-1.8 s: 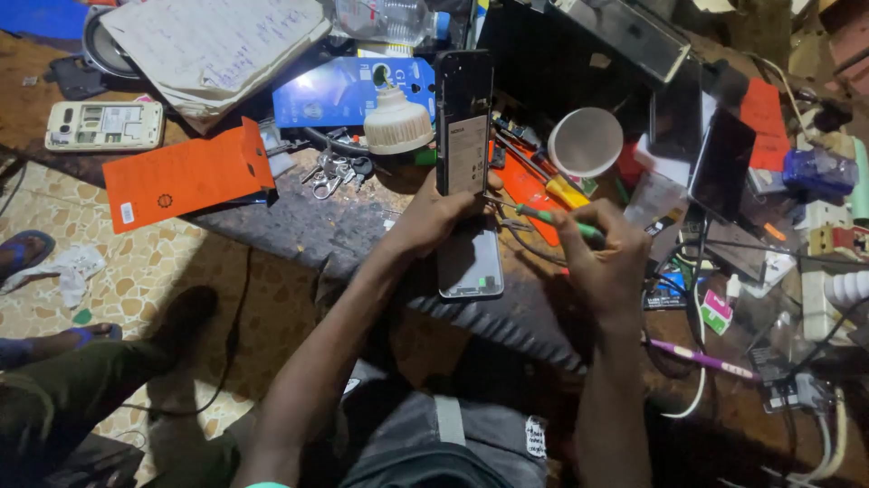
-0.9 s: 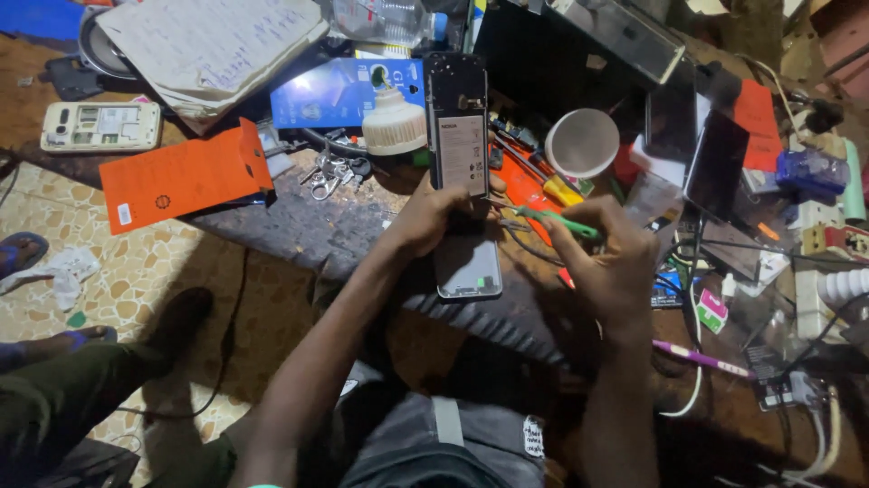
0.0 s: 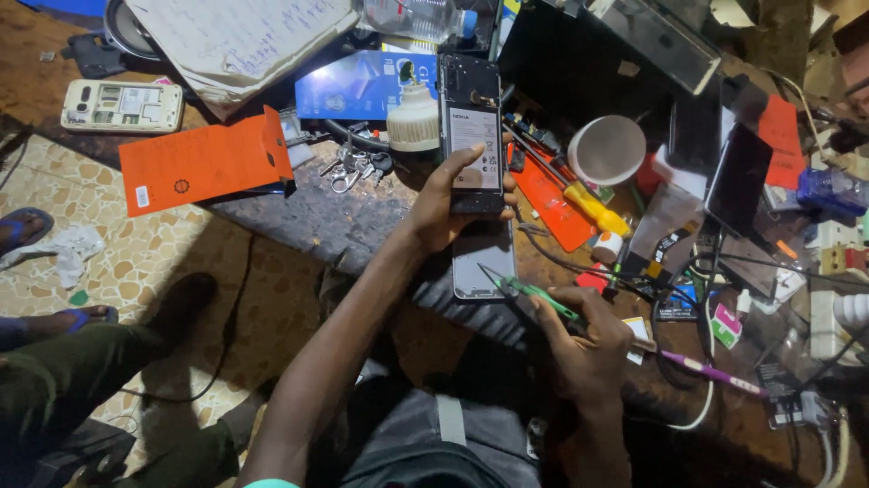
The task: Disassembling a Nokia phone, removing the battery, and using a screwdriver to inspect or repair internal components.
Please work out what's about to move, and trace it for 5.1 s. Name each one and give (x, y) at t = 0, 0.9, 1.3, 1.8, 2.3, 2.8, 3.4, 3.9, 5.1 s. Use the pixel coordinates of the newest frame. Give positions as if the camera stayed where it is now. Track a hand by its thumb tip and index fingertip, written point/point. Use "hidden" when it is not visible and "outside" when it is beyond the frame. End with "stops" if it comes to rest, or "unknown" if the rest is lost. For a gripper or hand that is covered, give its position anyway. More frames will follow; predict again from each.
opened Nokia phone: (472, 136) (480, 138) (482, 138) (483, 137) (483, 139) (482, 139) (481, 139) (491, 136) (495, 138)
green-handled screwdriver: (534, 293) (549, 233) (549, 232) (549, 234) (552, 235) (559, 235) (553, 236) (552, 240) (547, 229)
left hand: (480, 147)/(512, 138) (459, 127)/(524, 144) (465, 133)/(524, 149) (481, 138)/(523, 164) (492, 151)/(519, 171) (496, 189)/(516, 171) (498, 181)/(517, 174) (508, 178)/(515, 176) (483, 132)/(525, 170)
right hand: (539, 301)/(549, 295) (559, 230)/(569, 233) (558, 230)/(571, 232) (556, 232)/(570, 236) (558, 234)/(572, 237) (574, 233)/(589, 238) (562, 235)/(575, 239) (551, 240)/(569, 241) (543, 229)/(567, 239)

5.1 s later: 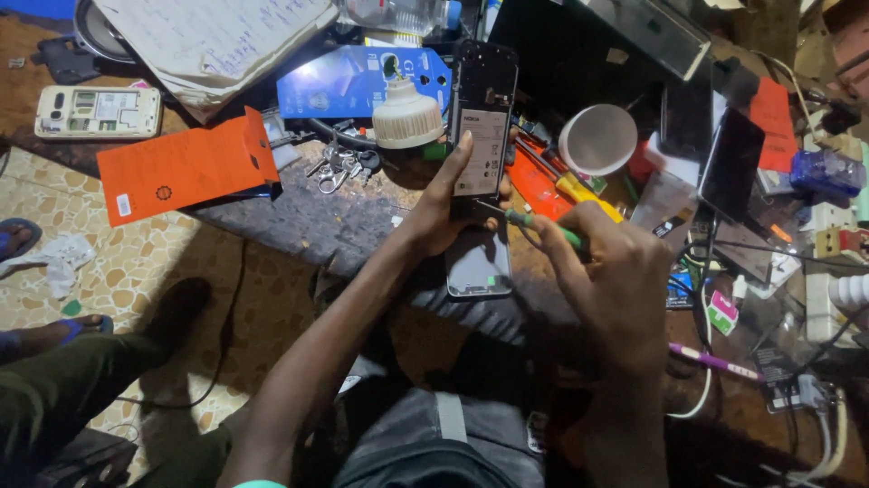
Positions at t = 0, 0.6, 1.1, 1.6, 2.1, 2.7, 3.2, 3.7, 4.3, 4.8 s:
right hand: (533, 224)/(557, 234) (531, 229)/(559, 230) (532, 232)/(553, 222) (533, 230)/(557, 233) (538, 225)/(551, 221) (532, 235)/(537, 214) (533, 235)/(551, 197) (539, 235)/(552, 205) (539, 245)/(548, 217) (562, 252)/(567, 224)

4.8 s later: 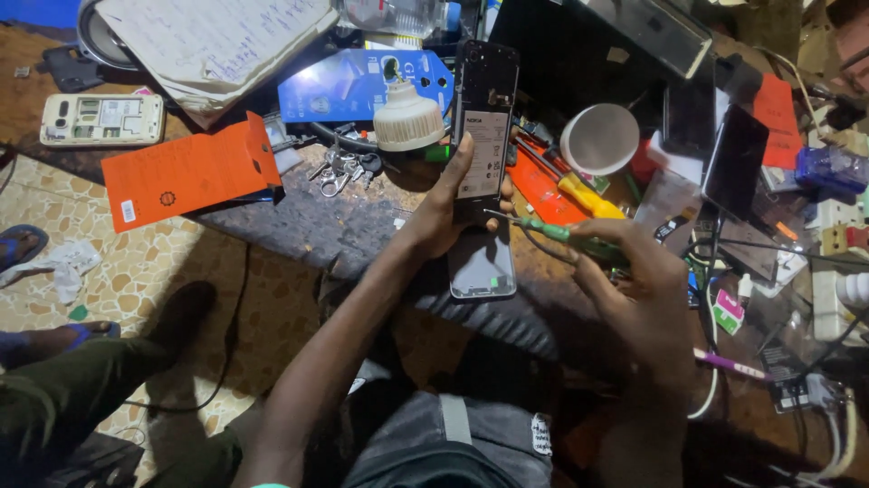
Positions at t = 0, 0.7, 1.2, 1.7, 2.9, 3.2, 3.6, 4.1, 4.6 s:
opened Nokia phone: (483, 134) (439, 175) (465, 217) (457, 186) (461, 169) (450, 166) stops
green-handled screwdriver: (550, 230) (563, 250) (550, 251) (579, 258) (555, 249) (543, 244) (547, 237) stops
small black plastic phone speaker cover: (477, 211) (449, 255) (461, 287) (458, 259) (464, 242) stops
left hand: (468, 135)/(513, 171) (409, 184)/(482, 171) (434, 208)/(501, 220) (425, 186)/(495, 190) (422, 184)/(498, 188) (415, 188)/(485, 158) stops
right hand: (565, 253)/(570, 225) (577, 263)/(583, 248) (554, 261)/(558, 247) (589, 260)/(602, 248) (555, 258)/(565, 250) (533, 265)/(538, 249) (545, 269)/(559, 193) (556, 267)/(553, 246) (557, 266)/(552, 241)

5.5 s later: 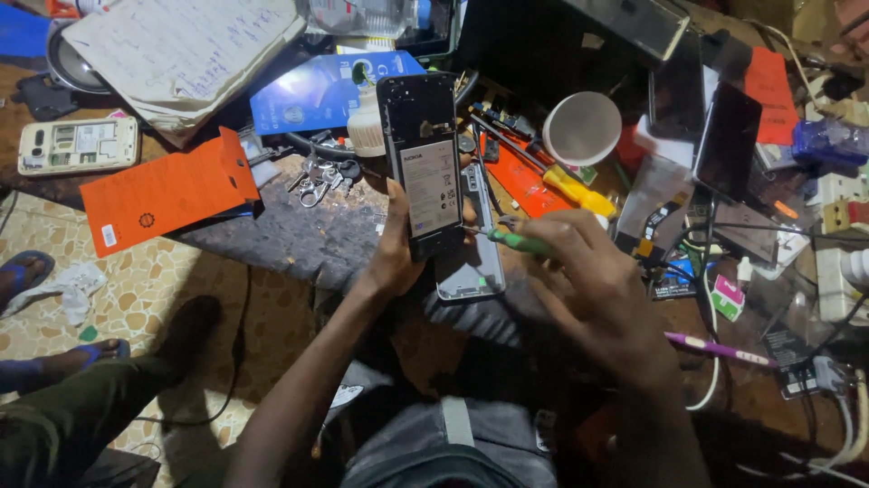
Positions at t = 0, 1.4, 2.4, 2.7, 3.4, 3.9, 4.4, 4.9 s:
green-handled screwdriver: (523, 243) (530, 240) (544, 257) (579, 232) hidden hidden hidden (547, 238)
left hand: (390, 188)/(463, 158) (387, 182)/(469, 175) (385, 188)/(475, 187) (382, 188)/(474, 181) (370, 178)/(444, 145) (382, 186)/(454, 153) (382, 185)/(456, 151) (379, 182)/(468, 166)
right hand: (525, 275)/(522, 231) (538, 260)/(542, 233) (544, 269)/(545, 253) (582, 242)/(591, 229) (448, 256)/(444, 230) (448, 260)/(453, 237) (450, 257)/(448, 231) (458, 260)/(454, 236)

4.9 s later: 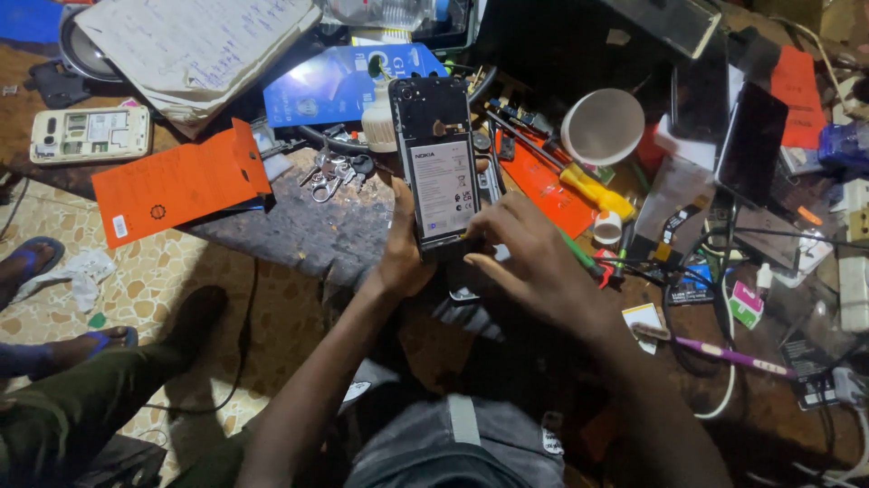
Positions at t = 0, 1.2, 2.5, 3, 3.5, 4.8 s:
small black plastic phone speaker cover: (449, 247) (451, 262) (450, 241) (451, 228) (455, 238) (454, 236)
left hand: (393, 180)/(484, 165) (380, 181)/(470, 155) (452, 228)/(478, 199) (453, 224)/(473, 213) (450, 235)/(462, 221) (462, 223)/(471, 213)
right hand: (470, 261)/(467, 236) (465, 282)/(470, 266) (477, 243)/(467, 223) (487, 251)/(494, 236) (475, 253)/(488, 238) (483, 253)/(478, 240)

